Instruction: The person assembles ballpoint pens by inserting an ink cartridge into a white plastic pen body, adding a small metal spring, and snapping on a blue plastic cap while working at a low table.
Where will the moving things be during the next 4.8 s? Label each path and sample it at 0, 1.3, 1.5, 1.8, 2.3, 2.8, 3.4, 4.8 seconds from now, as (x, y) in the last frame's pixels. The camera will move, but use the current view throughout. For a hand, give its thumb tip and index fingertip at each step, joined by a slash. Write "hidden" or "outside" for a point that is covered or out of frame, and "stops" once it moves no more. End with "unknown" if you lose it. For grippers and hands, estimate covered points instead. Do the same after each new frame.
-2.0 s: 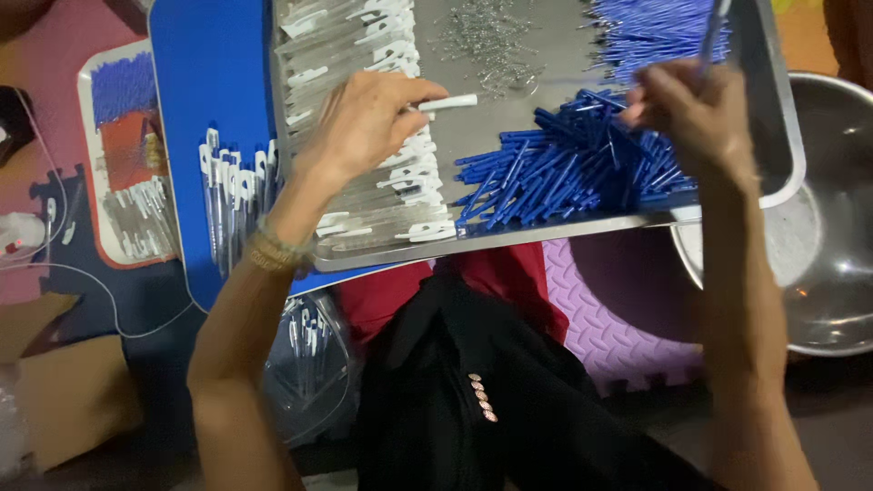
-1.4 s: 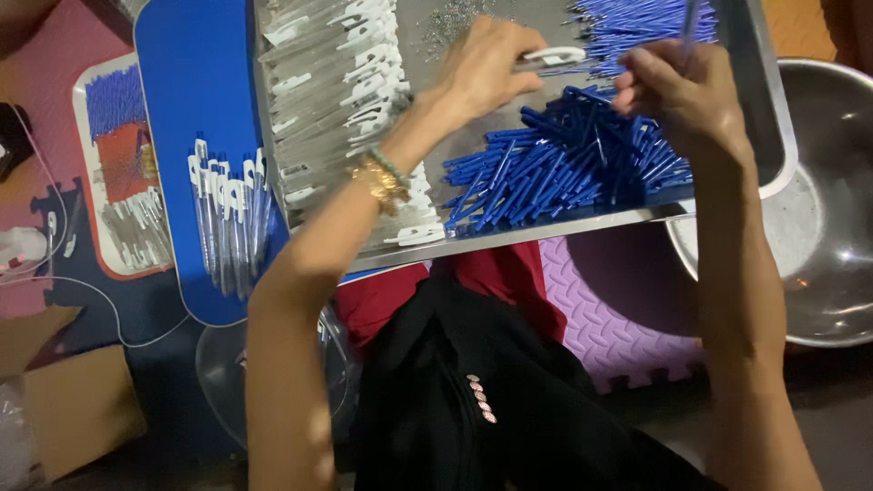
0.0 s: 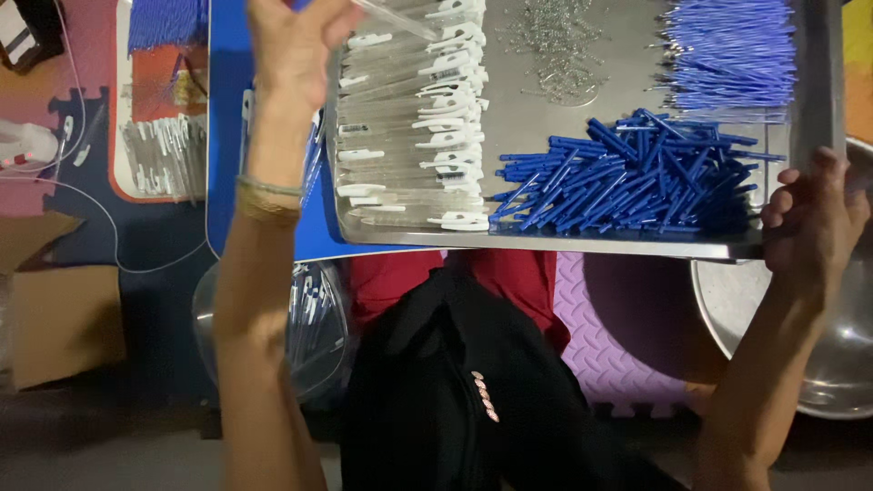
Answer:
assembled clear pen with white clip and blue button: hidden hidden hidden (858, 180) (864, 180) (762, 211) (619, 172) (598, 221)
clear pen barrel with white clip: hidden hidden hidden hidden (242, 158) (269, 127) (478, 168) (496, 186)
dark blue plastic pen plunger: hidden hidden hidden hidden hidden hidden (498, 97) (522, 114)
right hand: (838, 156)/(819, 152) (813, 157)/(807, 158) (815, 156)/(805, 154) (814, 158)/(801, 161) (819, 160)/(800, 160) (864, 194)/(773, 195) (529, 168)/(543, 158) (516, 173)/(526, 179)

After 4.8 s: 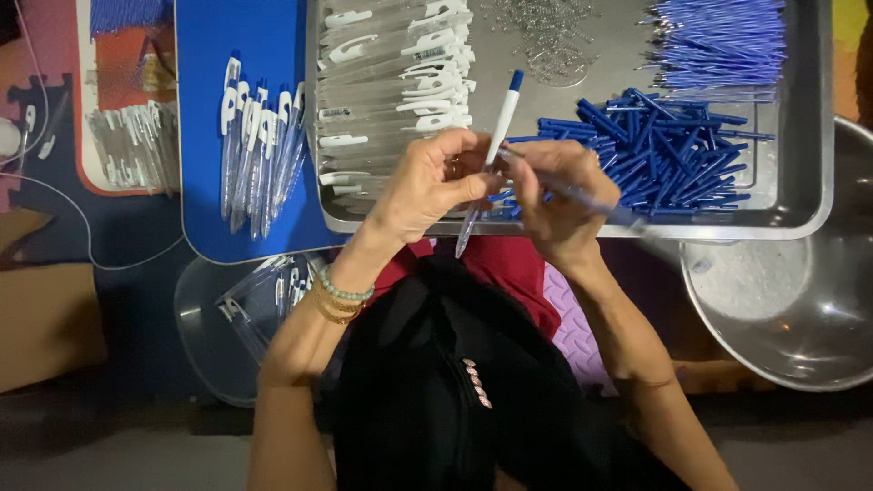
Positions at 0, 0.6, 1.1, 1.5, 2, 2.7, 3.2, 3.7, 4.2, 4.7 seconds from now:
assembled clear pen with white clip and blue button: (593, 205) (644, 75) (677, 59) (734, 62) (671, 119) (709, 52) outside outside outside (628, 13)
clear pen barrel with white clip: (487, 170) (495, 194) (490, 228) (490, 242) (480, 239) (473, 212) (498, 129) (516, 8) outside (409, 11)
dark blue plastic pen plunger: (513, 93) (543, 129) (583, 126) (641, 114) (637, 143) hidden hidden hidden hidden hidden
thin blue ink cartridge: hidden hidden hidden (556, 179) (535, 180) (591, 119) (773, 30) hidden hidden hidden
left hand: (508, 183)/(503, 152) (505, 212)/(529, 149) (500, 242)/(532, 161) (503, 254)/(539, 178) (492, 249)/(525, 177) (493, 219)/(527, 150) (510, 157)/(537, 86) (520, 25)/(538, 5) outside (418, 28)/(425, 19)
right hand: (508, 156)/(519, 162) (562, 118)/(539, 102) (627, 74)/(608, 102) (697, 66)/(667, 85) (644, 143)/(637, 145) (663, 65)/(643, 99) (810, 6)/(826, 18) outside outside (587, 16)/(572, 29)

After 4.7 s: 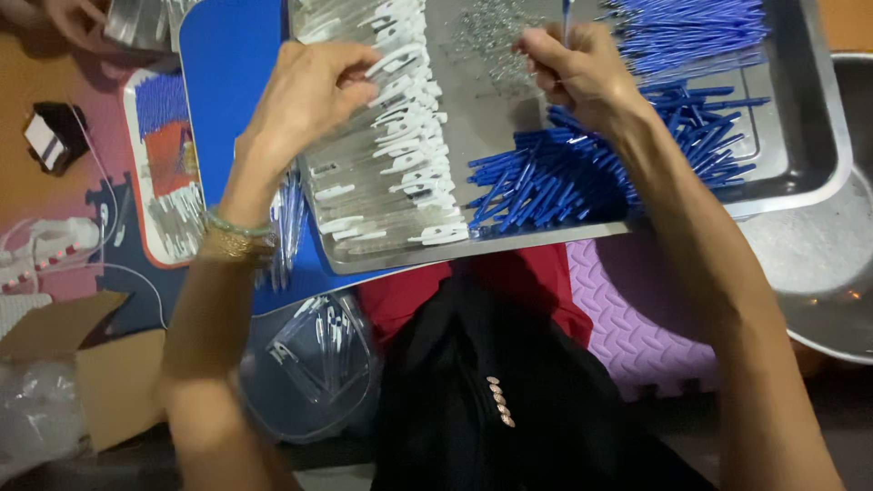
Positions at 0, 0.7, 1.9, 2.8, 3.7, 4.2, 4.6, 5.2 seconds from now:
assembled clear pen with white clip and blue button: (566, 25) (552, 39) (419, 87) (526, 148) (558, 149) (530, 158) (503, 161) (512, 166)
clear pen barrel with white clip: (363, 74) (321, 89) hidden hidden hidden hidden hidden hidden
clear pen barrel with white clip: hidden hidden hidden hidden (283, 205) (338, 203) (387, 195) (407, 195)
dark blue plastic pen plunger: hidden hidden hidden hidden hidden (324, 135) (383, 131) (408, 128)
left hand: (374, 86)/(379, 76) (315, 60)/(273, 27) (277, 129)/(264, 91) (304, 218)/(288, 201) (295, 216)/(288, 215) (345, 215)/(338, 179) (409, 211)/(399, 168) (430, 210)/(422, 162)
right hand: (527, 37)/(518, 50) (523, 52)/(520, 55) (406, 118)/(407, 85) (500, 161)/(491, 128) (536, 164)/(512, 171) (506, 160)/(483, 154) (414, 182)/(428, 168) (424, 176)/(439, 164)

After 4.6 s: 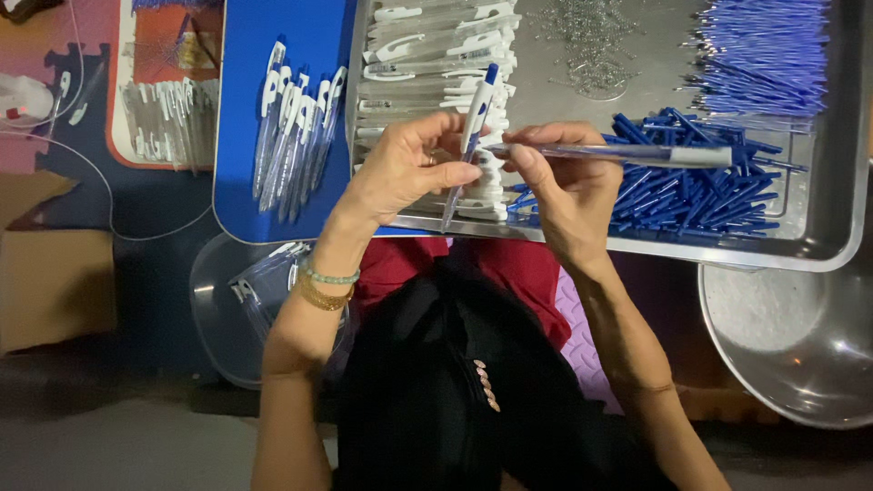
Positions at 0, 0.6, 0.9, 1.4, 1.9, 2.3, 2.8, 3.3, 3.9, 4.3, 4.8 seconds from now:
assembled clear pen with white clip and blue button: (617, 153) (619, 160) (633, 173) (607, 205) (568, 219) (627, 197) (639, 126) (799, 51) (856, 111) (778, 124) (702, 112)
clear pen barrel with white clip: (468, 154) (485, 160) (497, 163) (508, 162) (495, 170) (504, 167) (513, 193) (528, 219) (535, 206) (582, 141) (584, 85)
dark blue plastic pen plunger: (488, 85) (512, 90) (522, 82) (540, 84) (525, 95) (539, 101) (573, 145) (663, 119) (745, 159) hidden hidden
left hand: (488, 177)/(487, 129) (507, 182)/(509, 131) (513, 180)/(512, 134) (518, 178)/(531, 127) (510, 170)/(520, 128) (518, 169)/(533, 135) (531, 193)/(540, 193) (550, 231)/(586, 158) (561, 209)/(596, 146) (589, 162)/(637, 106) (579, 66)/(588, 75)
right hand: (512, 148)/(528, 138) (521, 144)/(537, 137) (521, 143)/(538, 140) (548, 152)/(550, 153) (525, 183)/(533, 161) (574, 162)/(572, 161) (598, 144)/(576, 136) (717, 71)/(697, 86) (786, 120)/(786, 136) (727, 125)/(687, 119) (652, 115)/(629, 104)

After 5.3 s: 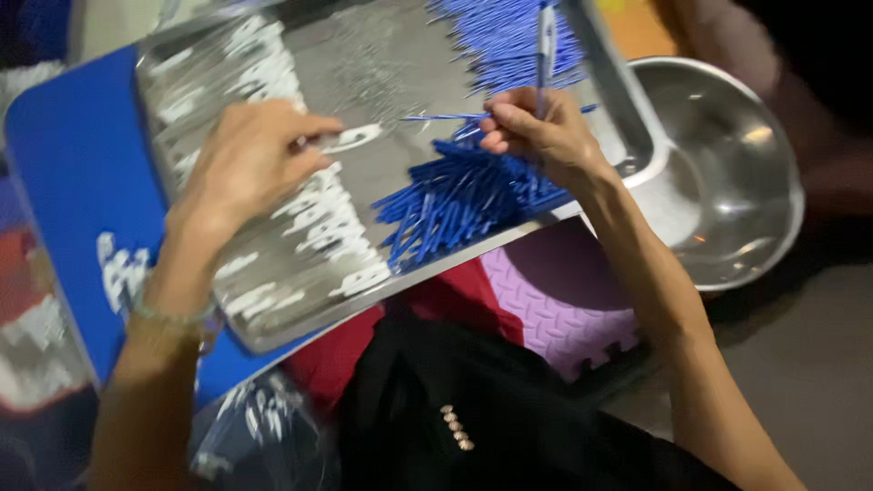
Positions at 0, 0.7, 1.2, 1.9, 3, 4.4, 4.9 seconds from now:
assembled clear pen with white clip and blue button: (543, 75) (604, 7) (395, 91) (384, 71) (408, 101) (369, 198) (383, 200)
clear pen barrel with white clip: (316, 146) (260, 157) (330, 136) (212, 111) hidden hidden hidden
thin blue ink cartridge: (461, 117) (551, 78) hidden hidden hidden hidden hidden
clear pen barrel with white clip: hidden hidden hidden hidden (132, 308) (286, 239) (293, 237)
left hand: (328, 160)/(340, 131) (278, 164)/(287, 139) (331, 116)/(316, 124) (233, 117)/(224, 97) (125, 284)/(110, 278) (304, 243)/(289, 206) (308, 243)/(294, 197)
right hand: (497, 109)/(489, 107) (569, 40)/(563, 42) (363, 99)/(349, 111) (382, 105)/(375, 101) (388, 142)/(373, 138) (300, 222)/(314, 209) (310, 214)/(324, 207)

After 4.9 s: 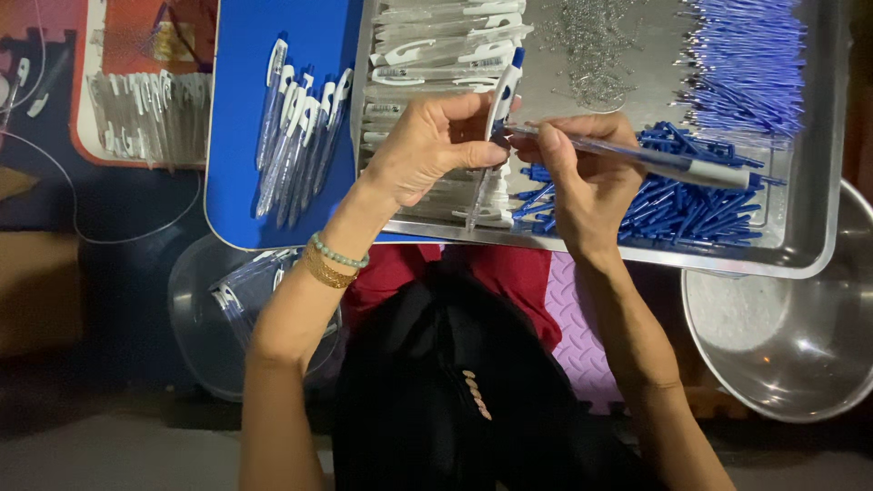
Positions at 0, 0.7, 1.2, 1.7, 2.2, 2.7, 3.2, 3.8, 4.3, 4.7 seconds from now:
assembled clear pen with white clip and blue button: (632, 155) (629, 155) (625, 164) (580, 205) (568, 228) (667, 84) (684, 77) (640, 152) (650, 103) (771, 95)
clear pen barrel with white clip: (492, 143) (496, 145) (495, 163) (488, 161) (492, 159) (492, 150) (491, 160) (479, 174) (520, 131) (526, 75)
dark blue plastic pen plunger: (516, 68) (526, 71) (532, 85) (531, 88) (535, 85) (561, 114) (586, 120) (625, 176) hidden hidden
thin blue ink cartridge: hidden hidden hidden hidden hidden hidden hidden (545, 147) (588, 146) (655, 101)
left hand: (506, 157)/(516, 106) (516, 158)/(523, 117) (520, 165)/(520, 124) (510, 156)/(514, 114) (510, 155)/(525, 124) (508, 166)/(541, 128) (509, 179)/(541, 131) (496, 189)/(523, 146) (528, 132)/(579, 127) (543, 93)/(567, 79)
right hand: (545, 130)/(559, 131) (539, 131)/(553, 133) (534, 135)/(545, 133) (512, 158)/(519, 160) (531, 166)/(533, 159) (585, 112)/(570, 96) (619, 103)/(609, 117) (630, 172)/(629, 188) (598, 126)/(565, 128) (712, 92)/(699, 107)

